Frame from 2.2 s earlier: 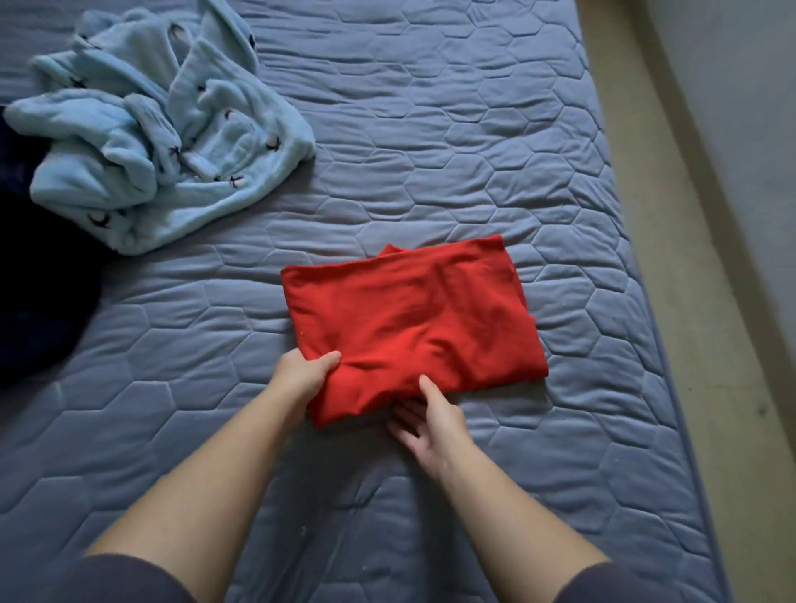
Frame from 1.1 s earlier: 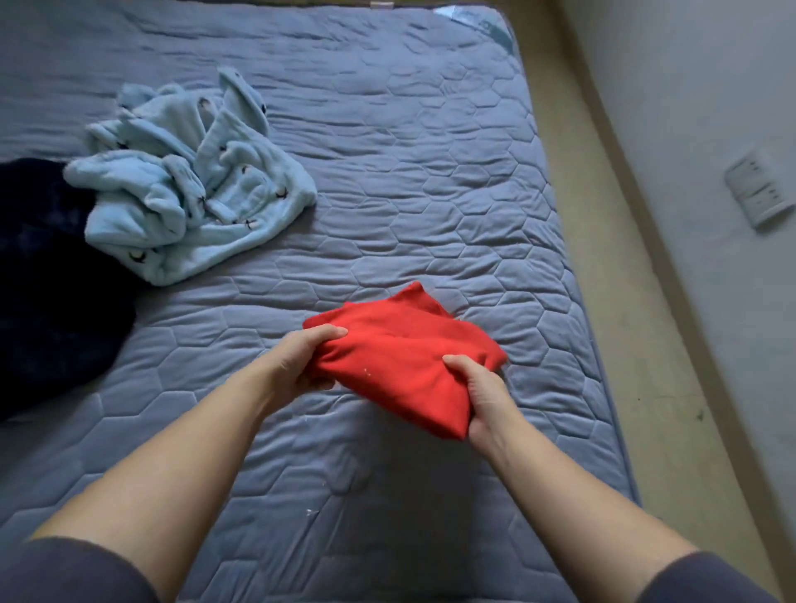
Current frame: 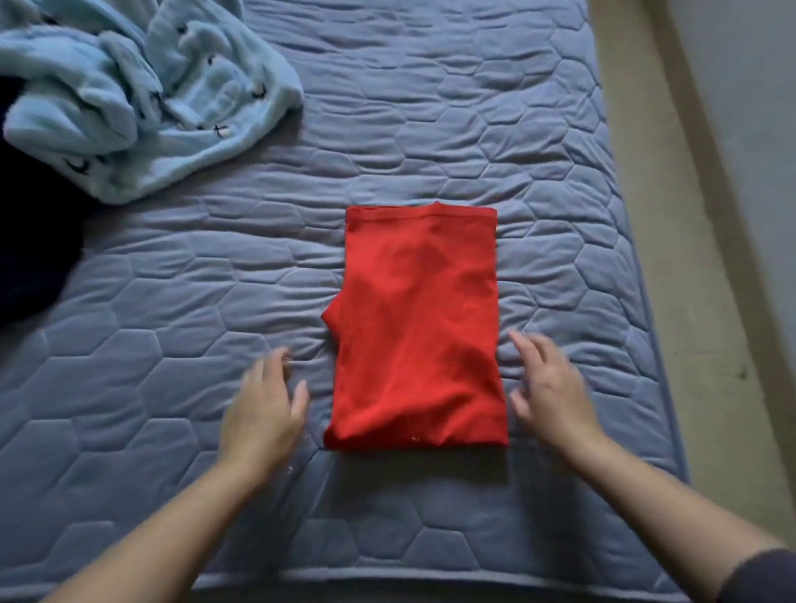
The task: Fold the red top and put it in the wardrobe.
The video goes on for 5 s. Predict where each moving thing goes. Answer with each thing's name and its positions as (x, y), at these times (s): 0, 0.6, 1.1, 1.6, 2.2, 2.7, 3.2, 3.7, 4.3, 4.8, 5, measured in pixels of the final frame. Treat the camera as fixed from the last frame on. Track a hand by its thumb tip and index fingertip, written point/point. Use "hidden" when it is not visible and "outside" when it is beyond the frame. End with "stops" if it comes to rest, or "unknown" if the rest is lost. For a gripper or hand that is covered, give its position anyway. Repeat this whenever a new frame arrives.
red top: (418, 326) (419, 324) (419, 261) (428, 257) (298, 295) hidden hidden hidden hidden hidden hidden
left hand: (302, 388)/(289, 362) (364, 348)/(391, 336) (364, 240)/(343, 260) (390, 231)/(363, 249) outside unknown
right hand: (515, 392)/(507, 338) (464, 351)/(448, 327) (485, 259)/(482, 279) (481, 232)/(488, 252) outside/(545, 66) unknown

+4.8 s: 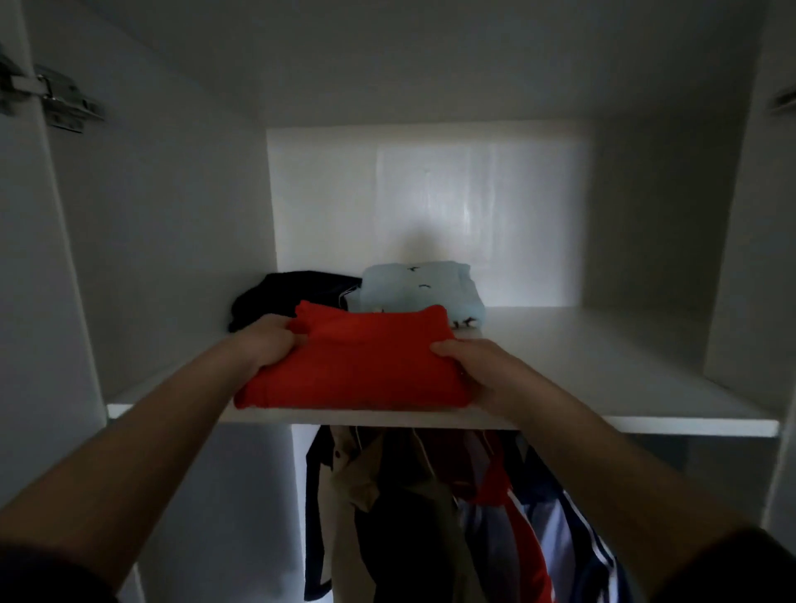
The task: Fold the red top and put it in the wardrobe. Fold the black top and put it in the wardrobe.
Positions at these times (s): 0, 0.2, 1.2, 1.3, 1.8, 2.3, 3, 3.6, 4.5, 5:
red top: (363, 361) (316, 359) (245, 335) (240, 336) (269, 378) hidden hidden hidden hidden hidden
left hand: (309, 335)/(314, 339) (265, 327)/(250, 325) (225, 357)/(230, 327) (226, 356)/(228, 324) (499, 564)/(522, 536) unknown
right hand: (429, 348)/(424, 351) (374, 335)/(387, 320) (260, 364)/(273, 327) (270, 366)/(279, 323) outside/(585, 542) unknown

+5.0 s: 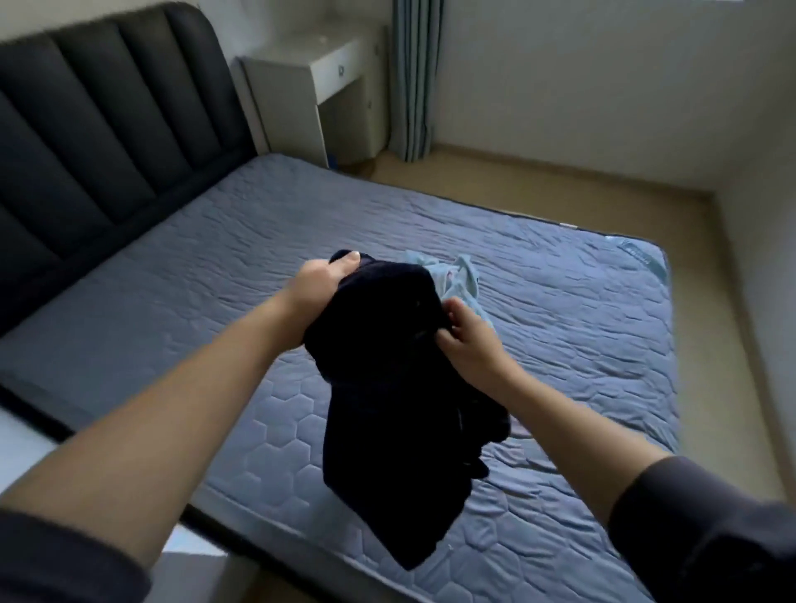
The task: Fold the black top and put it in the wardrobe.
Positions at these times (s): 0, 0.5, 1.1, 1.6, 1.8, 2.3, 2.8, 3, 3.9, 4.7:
black velvet top: (398, 404) (530, 505) (588, 317) (580, 377) (597, 391) (632, 395) (607, 350) (614, 321) outside outside
left hand: (358, 254)/(367, 280) (525, 363)/(451, 292) (508, 75)/(535, 57) (516, 241)/(528, 229) (680, 35)/outside (597, 96)/(626, 65) outside (484, 14)/(459, 24) unknown
right hand: (438, 333)/(435, 326) (744, 387)/(744, 344) outside outside outside outside unknown

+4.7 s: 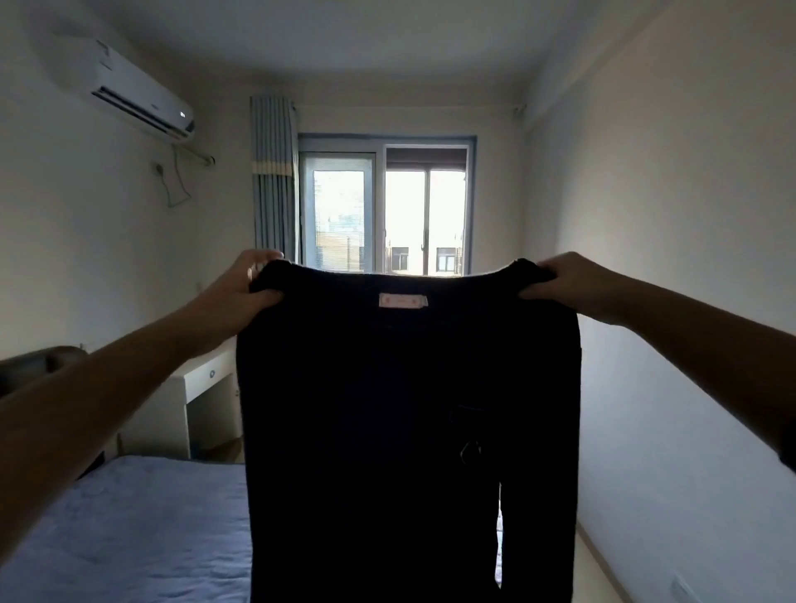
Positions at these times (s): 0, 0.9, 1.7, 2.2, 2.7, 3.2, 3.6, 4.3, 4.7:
black velvet top: (392, 448) outside outside outside outside outside outside outside outside
left hand: (282, 295)/(290, 266) (290, 453)/(297, 458) (347, 542)/(343, 542) outside outside outside outside outside outside
right hand: (517, 296)/(508, 283) (580, 434)/(572, 441) (497, 537)/(497, 532) outside outside outside outside outside outside

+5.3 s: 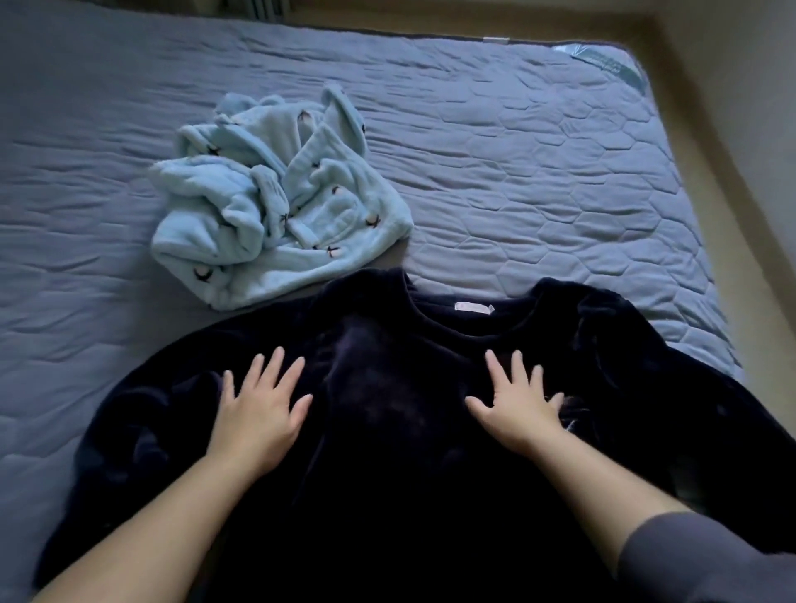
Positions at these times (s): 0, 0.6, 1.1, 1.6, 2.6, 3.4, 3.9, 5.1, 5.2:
black velvet top: (417, 479) (359, 502) (247, 418) (202, 409) (129, 388) (243, 404) (115, 395) (490, 562) (484, 544)
left hand: (310, 392)/(299, 351) (33, 597)/(46, 578) outside outside outside outside outside outside/(499, 527) outside/(494, 539)
right hand: (466, 396)/(487, 348) (250, 470)/(278, 389) (60, 443)/(86, 390) (70, 427)/(98, 378) (250, 365)/(282, 333) (103, 407)/(139, 357) outside outside outside

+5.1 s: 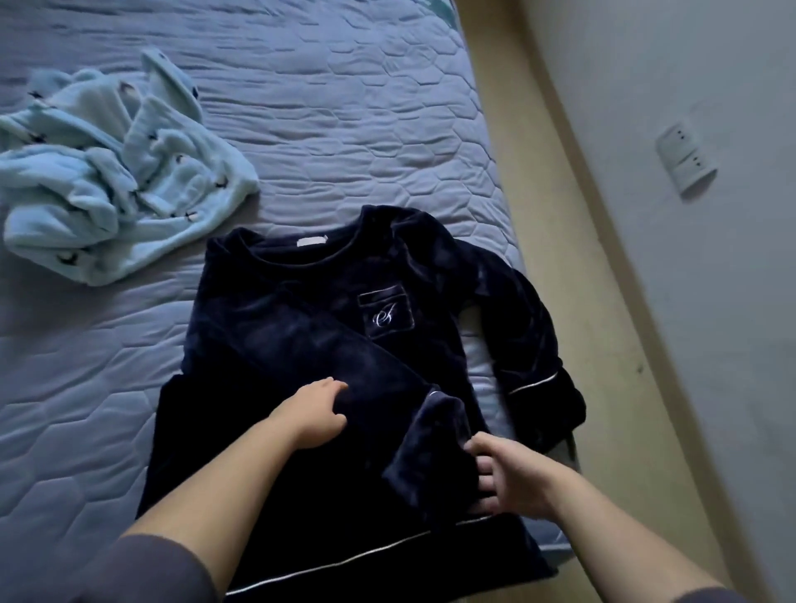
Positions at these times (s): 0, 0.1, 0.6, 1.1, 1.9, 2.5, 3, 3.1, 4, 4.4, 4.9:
black velvet top: (336, 398) (338, 393) (330, 401) (332, 404) (312, 388) (297, 373) (289, 366) (276, 365) (312, 397) (312, 397) (320, 407)
left hand: (338, 415)/(344, 379) (336, 420)/(342, 387) (289, 411)/(286, 388) (310, 419)/(298, 423) (192, 362)/(204, 353) (175, 376)/(178, 370) (154, 375)/(161, 386) (127, 374)/(114, 382) (256, 363)/(235, 317) (447, 438)/(434, 399) (553, 421)/(533, 412)
right hand: (462, 454)/(452, 461) (449, 462)/(455, 462) (491, 484)/(484, 487) (498, 484)/(498, 483) (252, 288)/(272, 270) (191, 270)/(204, 277) (188, 265)/(196, 234) (188, 264)/(189, 231) (404, 308)/(409, 276) (544, 397)/(552, 358) (581, 399)/(567, 390)

